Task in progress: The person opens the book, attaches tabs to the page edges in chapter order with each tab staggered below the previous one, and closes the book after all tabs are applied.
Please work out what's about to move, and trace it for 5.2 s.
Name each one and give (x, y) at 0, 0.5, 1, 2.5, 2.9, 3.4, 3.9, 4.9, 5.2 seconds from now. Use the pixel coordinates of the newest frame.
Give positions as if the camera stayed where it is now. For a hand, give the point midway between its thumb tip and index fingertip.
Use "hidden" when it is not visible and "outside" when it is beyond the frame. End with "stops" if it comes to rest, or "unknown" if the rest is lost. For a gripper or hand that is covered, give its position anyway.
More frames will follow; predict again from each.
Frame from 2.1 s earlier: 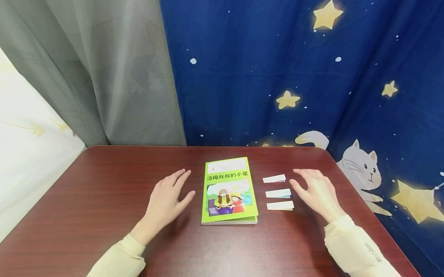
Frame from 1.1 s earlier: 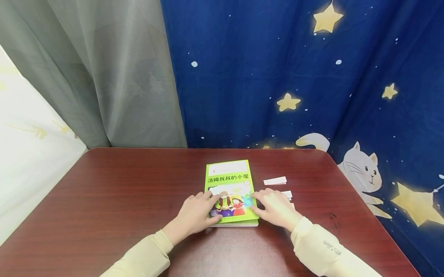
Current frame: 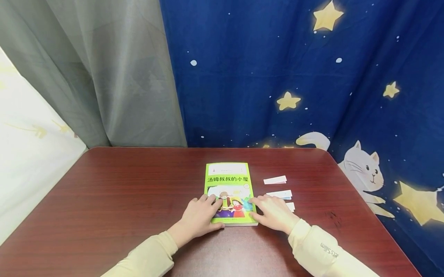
green illustrated paperback book: (230, 194) (230, 193) (230, 191) (211, 194) stops
left hand: (219, 215) (219, 214) (218, 216) (181, 201) (204, 210) (214, 217) (213, 214) (211, 212) (209, 211)
right hand: (246, 210) (249, 202) (255, 198) (248, 210) stops

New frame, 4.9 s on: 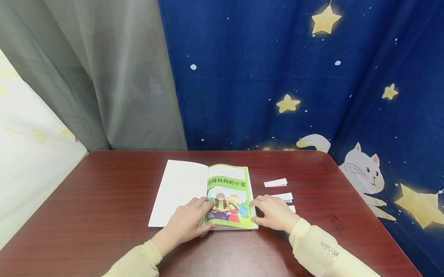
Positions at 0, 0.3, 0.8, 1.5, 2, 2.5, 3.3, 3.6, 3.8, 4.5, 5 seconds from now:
left hand: (211, 214) (209, 213) (201, 204) (179, 193) (188, 205) (213, 220) (218, 218) (217, 217) (216, 216) (211, 215) (204, 211)

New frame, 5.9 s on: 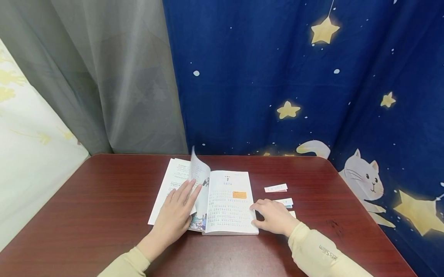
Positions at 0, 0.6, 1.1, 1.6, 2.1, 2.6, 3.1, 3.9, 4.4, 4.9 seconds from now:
left hand: (190, 200) (183, 209) (179, 215) (177, 214) stops
right hand: (249, 217) (249, 217) (245, 208) (214, 185) (199, 191) (198, 195) (198, 199) (197, 211) (197, 214) (196, 221)

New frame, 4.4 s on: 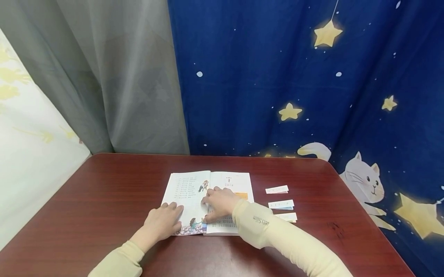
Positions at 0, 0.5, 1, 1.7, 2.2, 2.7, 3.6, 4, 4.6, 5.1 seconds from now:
left hand: (176, 217) (176, 217) (177, 218) (176, 217) (176, 217) (178, 213) (243, 185) (261, 192) (267, 192) (266, 192)
right hand: (198, 214) (197, 221) (197, 224) (197, 225) (197, 223) (211, 219) (274, 186) (277, 187) (276, 191) (277, 192)

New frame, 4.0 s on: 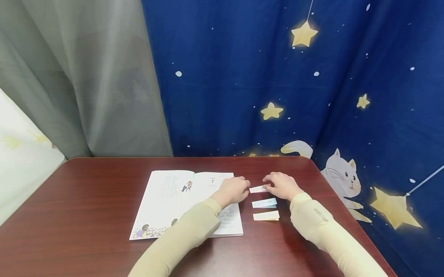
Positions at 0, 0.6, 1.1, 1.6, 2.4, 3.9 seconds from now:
pink sticky tab pad: (260, 189) (261, 189) (262, 189) (262, 189) (262, 191) (239, 191)
left hand: (244, 191) (251, 191) (250, 191) (250, 191) (252, 188) (224, 192)
right hand: (260, 185) (260, 189) (261, 191) (260, 192) (263, 193) (241, 191)

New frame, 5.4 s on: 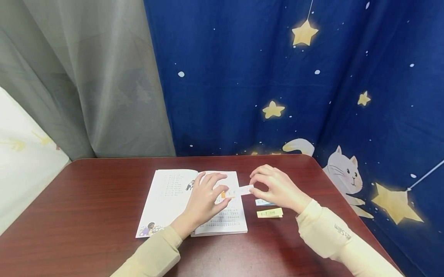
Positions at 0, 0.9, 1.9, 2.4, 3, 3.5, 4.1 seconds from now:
pink sticky tab pad: (239, 192) (237, 193) (236, 193) (244, 189) (262, 181) (267, 179) (267, 184)
single pink sticky tab: hidden hidden (241, 190) (253, 185) (276, 179) stops
left hand: (225, 195) (224, 196) (222, 197) (229, 192) (247, 182) (256, 180) (257, 185)
right hand: (247, 189) (245, 190) (249, 189) (262, 185) (286, 181) (291, 181) (290, 182)

